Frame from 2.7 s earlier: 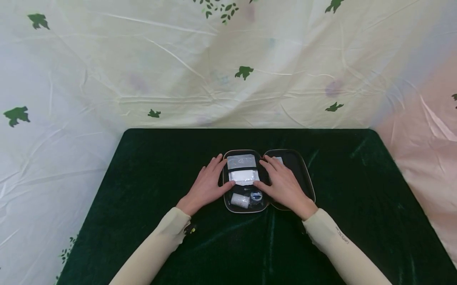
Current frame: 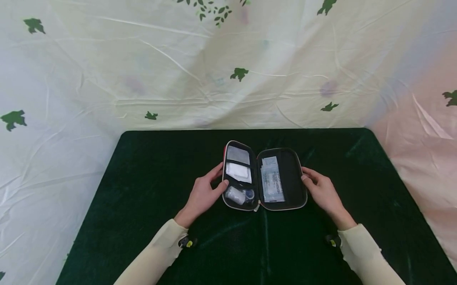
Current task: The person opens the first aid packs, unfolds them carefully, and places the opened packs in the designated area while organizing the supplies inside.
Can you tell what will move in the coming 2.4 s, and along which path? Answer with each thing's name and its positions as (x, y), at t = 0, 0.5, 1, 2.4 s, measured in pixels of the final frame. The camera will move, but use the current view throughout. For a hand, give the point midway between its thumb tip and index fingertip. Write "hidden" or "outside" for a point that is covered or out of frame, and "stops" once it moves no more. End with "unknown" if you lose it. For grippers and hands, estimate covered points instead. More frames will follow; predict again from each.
red zippered first aid case: (263, 178) (272, 176) (278, 174) (282, 179)
left hand: (227, 170) (244, 170) (268, 186) (270, 199)

